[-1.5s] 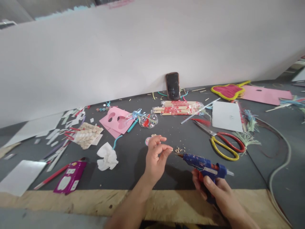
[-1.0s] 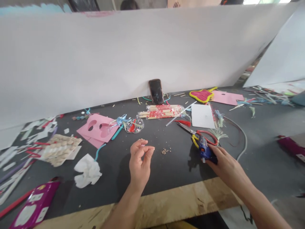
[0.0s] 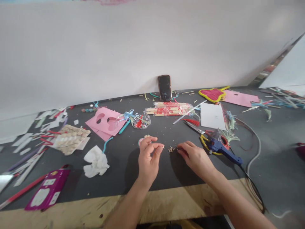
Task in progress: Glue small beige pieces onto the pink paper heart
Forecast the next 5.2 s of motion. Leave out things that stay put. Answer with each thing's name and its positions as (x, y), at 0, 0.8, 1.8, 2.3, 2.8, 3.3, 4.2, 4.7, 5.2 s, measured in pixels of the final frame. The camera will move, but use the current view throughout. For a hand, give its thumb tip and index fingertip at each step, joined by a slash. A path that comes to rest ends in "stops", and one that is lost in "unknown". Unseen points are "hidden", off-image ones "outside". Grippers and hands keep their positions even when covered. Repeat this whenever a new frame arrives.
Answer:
small beige piece: (163, 146) (167, 150) (171, 153) stops
left hand: (159, 146)/(162, 147) (162, 147)/(165, 150) (169, 151)/(171, 154) (169, 152)/(172, 154) (169, 151)/(171, 153) (170, 150)/(171, 153) (173, 152)/(172, 154) (174, 153)/(173, 152) (169, 152)/(170, 152)
right hand: (181, 150)/(178, 149) (180, 148)/(178, 152) (176, 153)/(174, 155) (176, 153)/(173, 155) (174, 153)/(173, 151) (174, 155)/(172, 153) (175, 155)/(171, 154) (175, 154)/(171, 153) (184, 146)/(183, 137)

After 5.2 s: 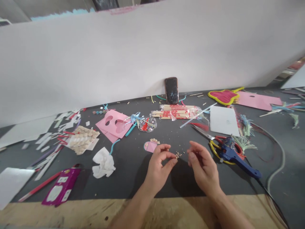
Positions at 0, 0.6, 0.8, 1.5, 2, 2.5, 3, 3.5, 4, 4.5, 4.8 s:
left hand: (175, 158)/(176, 158) (174, 166)/(179, 165) (178, 163)/(183, 157) (166, 171)/(167, 177) (134, 180)/(140, 180) (132, 180)/(134, 172) (138, 184)/(142, 177) (172, 168)/(178, 160) (184, 153)/(185, 156) (170, 160)/(173, 163) (168, 164)/(172, 164)
right hand: (192, 153)/(190, 144) (203, 144)/(201, 140) (201, 144)/(199, 141) (212, 145)/(209, 141) (225, 152)/(226, 149) (190, 186)/(186, 179) (196, 199)/(190, 189) (231, 200)/(226, 191) (232, 203)/(226, 195) (215, 191)/(209, 183) (190, 170)/(188, 168)

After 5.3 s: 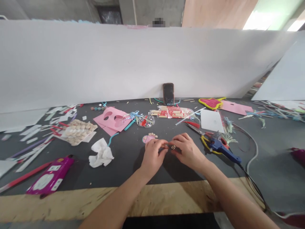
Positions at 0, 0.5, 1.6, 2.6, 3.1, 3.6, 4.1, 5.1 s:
blue hot glue gun: (220, 147) (220, 147) (220, 147) (220, 147) (220, 148) (255, 154) (209, 175) (204, 175)
small beige piece: hidden (170, 148) (157, 138) (169, 150) (166, 145) (169, 149) (173, 155) (175, 157)
left hand: (165, 148)/(168, 143) (166, 149)/(170, 149) (156, 138)/(158, 138) (170, 149)/(169, 152) (166, 146)/(165, 146) (169, 150)/(168, 150) (174, 156)/(172, 154) (176, 157)/(173, 158)
right hand: (173, 148)/(169, 145) (184, 141)/(181, 140) (186, 136)/(184, 137) (188, 143)/(181, 140) (221, 152)/(220, 143) (248, 161)/(235, 160) (211, 180)/(196, 188) (204, 183)/(193, 189)

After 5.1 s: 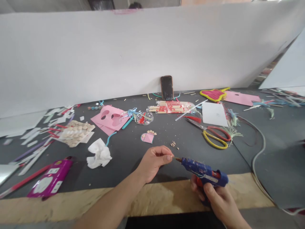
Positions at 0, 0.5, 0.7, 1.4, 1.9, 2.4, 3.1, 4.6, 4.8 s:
right hand: (205, 183)/(194, 189) (205, 180)/(193, 186) (204, 179)/(194, 186) (204, 179)/(194, 187) (203, 177)/(194, 185) (202, 178)/(195, 186) stops

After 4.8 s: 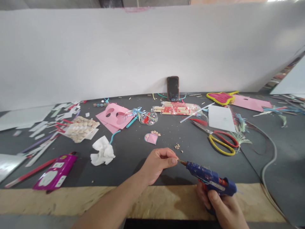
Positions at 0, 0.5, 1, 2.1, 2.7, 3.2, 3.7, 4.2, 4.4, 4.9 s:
blue hot glue gun: (211, 179) (218, 179) (242, 152) (232, 150) stops
small beige piece: (178, 160) (178, 159) (169, 150) (168, 149) (173, 155) stops
small beige piece: hidden hidden hidden (177, 148) (174, 155) stops
left hand: (179, 161)/(176, 161) (179, 160)/(176, 161) (170, 148)/(167, 150) (169, 148)/(167, 149) (175, 155)/(171, 157) (175, 156)/(172, 158) (174, 154)/(174, 159) stops
right hand: (209, 188)/(202, 198) (215, 186)/(204, 197) (232, 156)/(243, 141) (182, 148)/(178, 149) (177, 154)/(174, 153) (176, 155)/(173, 155) (177, 156)/(174, 156) (177, 156)/(174, 155) (177, 155)/(174, 155) (176, 158)/(173, 154)

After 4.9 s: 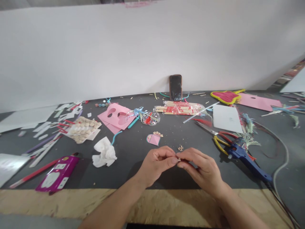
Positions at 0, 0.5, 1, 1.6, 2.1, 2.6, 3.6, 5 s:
small beige piece: (180, 160) (180, 158) (179, 158) (178, 160) (179, 160) (184, 155) (187, 145) hidden
left hand: (178, 159)/(178, 163) (178, 158)/(177, 160) (177, 158)/(177, 161) (178, 160)/(177, 163) (178, 160)/(177, 163) (178, 159)/(179, 158) (155, 136)/(157, 138) (186, 185)/(193, 190)
right hand: (181, 162)/(177, 158) (182, 159)/(178, 157) (180, 160)/(176, 155) (181, 160)/(177, 161) (181, 160)/(178, 162) (187, 156)/(184, 156) (188, 149)/(186, 147) (193, 168)/(187, 161)

